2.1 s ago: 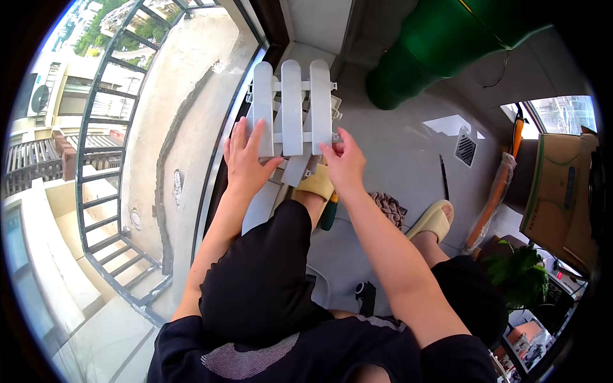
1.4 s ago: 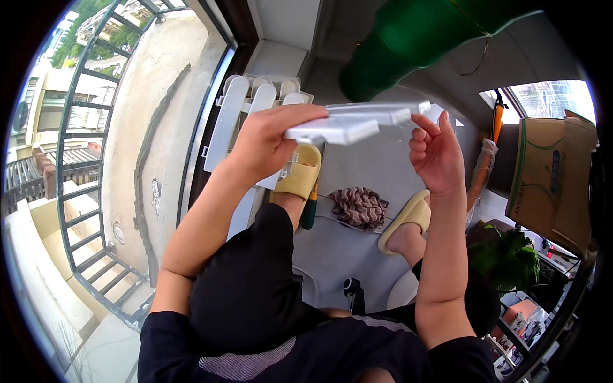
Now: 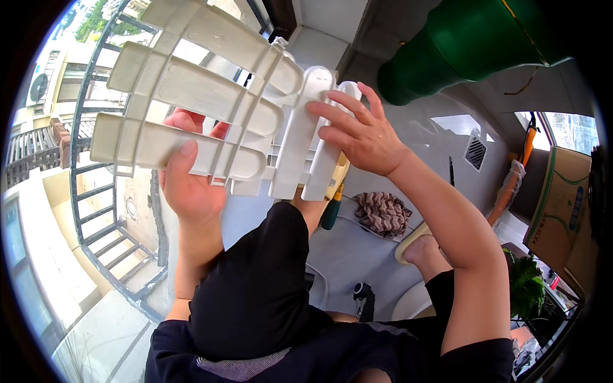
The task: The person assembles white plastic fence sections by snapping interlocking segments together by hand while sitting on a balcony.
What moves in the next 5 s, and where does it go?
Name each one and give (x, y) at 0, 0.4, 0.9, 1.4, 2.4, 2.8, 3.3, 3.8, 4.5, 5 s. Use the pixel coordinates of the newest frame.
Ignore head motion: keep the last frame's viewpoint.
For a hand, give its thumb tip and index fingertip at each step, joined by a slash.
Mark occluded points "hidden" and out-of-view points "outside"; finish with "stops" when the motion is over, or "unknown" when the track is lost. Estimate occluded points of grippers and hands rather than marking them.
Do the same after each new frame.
white plastic fence section: (196, 91) (263, 83) (561, 160) (492, 305) (496, 267) (489, 269) (483, 335) (451, 337) (443, 306) (543, 218)
white plastic fence section: (311, 134) (431, 158) (544, 309) hidden (544, 346) hidden hidden hidden hidden outside
left hand: (184, 145)/(189, 119) (234, 124)/(238, 108) (509, 225)/(518, 190) (461, 337)/(490, 296) (452, 298)/(476, 267) (424, 303)/(454, 279) outside/(437, 343) (443, 364)/(439, 321) (449, 318)/(443, 277) (472, 261)/(470, 228)
right hand: (342, 137)/(330, 138) (427, 191)/(432, 179) (517, 279)/(526, 254) (495, 348)/(517, 316) (532, 292)/(542, 276) (544, 311)/(553, 298) (544, 323)/(554, 306) (539, 339)/(550, 325) (537, 345)/(547, 329) (501, 354)/(513, 325)

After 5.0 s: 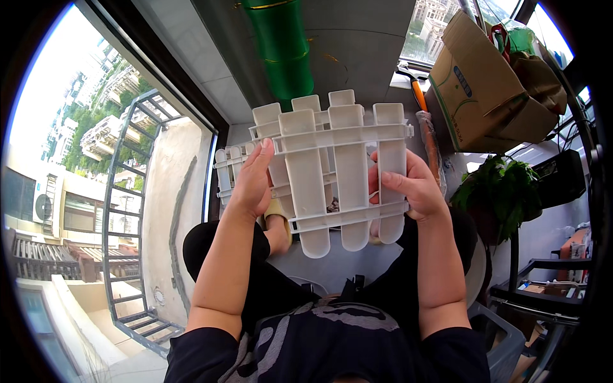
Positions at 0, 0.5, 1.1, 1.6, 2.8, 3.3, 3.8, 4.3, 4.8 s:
white plastic fence section: (308, 107) (301, 103) (273, 130) (265, 144) (319, 170) (360, 158) (410, 150) (416, 156) (417, 159)
white plastic fence section: (351, 177) (351, 169) (399, 133) (378, 138) (310, 105) (293, 129) (297, 150) (292, 151) (299, 158)
left hand: (265, 141)/(279, 140) (271, 140)/(290, 133) (247, 136)/(263, 145) (215, 139)/(237, 156) (292, 154)/(295, 154) (295, 155)/(296, 152) (278, 153)/(278, 150) (269, 165)/(271, 160) (275, 177)/(278, 171)
right hand: (384, 173)/(375, 155) (381, 173)/(372, 156) (416, 151)/(411, 129) (411, 142)/(402, 133) (401, 142)/(404, 126) (400, 140)/(403, 130) (446, 132)/(445, 123) (450, 135)/(448, 124) (442, 134)/(459, 109)

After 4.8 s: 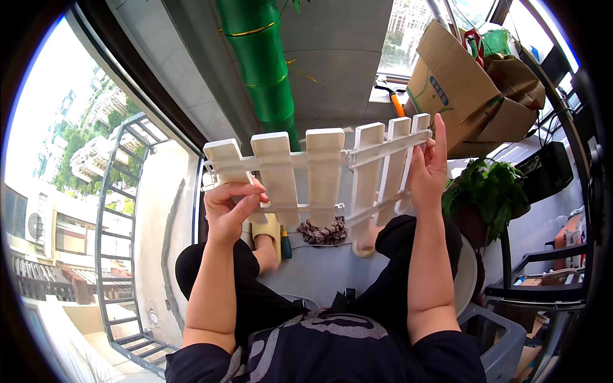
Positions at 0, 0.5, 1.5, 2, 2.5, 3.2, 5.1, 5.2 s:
white plastic fence section: (393, 172) (384, 169) (357, 203) (356, 202) (356, 201) (357, 182) (363, 177) (363, 176)
white plastic fence section: (278, 180) (288, 177) (313, 206) (314, 193) (310, 195) (314, 178) (313, 165) (313, 165)
left hand: (256, 199)/(259, 193) (268, 185)/(271, 183) (305, 196)/(304, 203) (314, 192)/(306, 180) (327, 191)/(327, 177) (332, 175)/(329, 166) (344, 177)/(338, 170) (344, 177)/(339, 170)
right hand: (416, 146)/(432, 120) (381, 146)/(424, 121) (358, 191)/(375, 175) (340, 192)/(337, 179) (339, 190)/(338, 178) (343, 176)/(341, 171) (352, 177)/(348, 176) (352, 177)/(348, 176)

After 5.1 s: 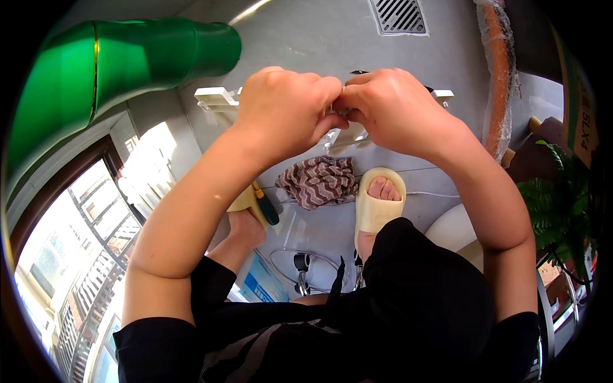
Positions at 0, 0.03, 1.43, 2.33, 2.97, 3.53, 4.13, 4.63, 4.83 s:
white plastic fence section: (393, 115) (392, 115) (368, 104) (379, 126) (375, 111) (379, 116) (375, 115) (373, 3) outside
white plastic fence section: (249, 113) (248, 113) (282, 96) (281, 79) (278, 87) (284, 82) (276, 86) outside outside
left hand: (339, 121)/(322, 104) (339, 122)/(322, 105) (298, 123)/(298, 132) (308, 111)/(305, 102) (303, 111)/(308, 109) (304, 117)/(304, 110) (285, 126)/(299, 119) (260, 104)/(265, 103) (174, 105)/(173, 99)
right hand: (363, 113)/(353, 111) (362, 115)/(352, 112) (380, 143)/(365, 123) (335, 114)/(338, 104) (327, 138)/(332, 116) (330, 137)/(335, 110) (397, 124)/(389, 109) (411, 33)/(404, 13) outside

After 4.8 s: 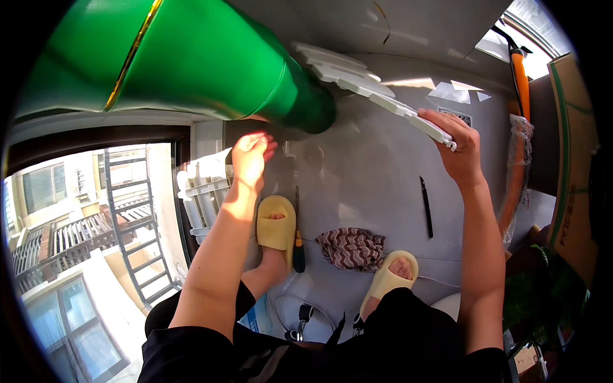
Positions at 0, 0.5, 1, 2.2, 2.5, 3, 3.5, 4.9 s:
white plastic fence section: (397, 108) (355, 77) (364, 90) (345, 69) (339, 66) (331, 44) stops
white plastic fence section: (330, 65) (297, 56) (299, 62) (257, 116) (251, 118) (256, 128) (244, 134) (244, 134)
white plastic fence section: (203, 196) (203, 196) (203, 196) (203, 196) (203, 196) (203, 196) (213, 209) (221, 244)
left hand: (267, 139)/(266, 133) (228, 72)/(228, 60) (240, 53)/(241, 40) (247, 97)/(238, 91) (237, 110)/(233, 106) (243, 141)/(240, 141) (228, 165)/(220, 151) (202, 227)/(208, 215)
right hand: (431, 124)/(424, 111) (378, 91)/(373, 82) (386, 106)/(384, 98) (350, 86)/(355, 76) (357, 79)/(360, 67) (365, 105)/(367, 97) (379, 161)/(377, 154) (260, 298)/(250, 246)

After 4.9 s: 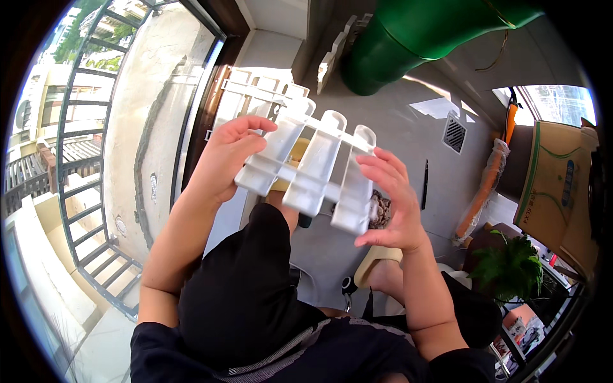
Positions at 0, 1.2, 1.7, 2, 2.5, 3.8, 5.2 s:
white plastic fence section: (330, 59) (339, 53) (341, 55) (345, 51) (342, 49) (333, 55) (320, 55)
white plastic fence section: (314, 165) (364, 110) (366, 122) (368, 125) (369, 126) (384, 139) (321, 126)
left hand: (261, 143)/(273, 130) (325, 75)/(343, 63) (332, 78)/(346, 67) (334, 77)/(352, 66) (339, 83)/(354, 70) (355, 112)/(355, 101) (303, 89)/(309, 81)
right hand: (348, 238)/(361, 170) (382, 127)/(386, 126) (377, 140)/(380, 142) (379, 144)/(382, 144) (383, 145)/(386, 146) (396, 163)/(401, 163) (345, 172)/(342, 156)

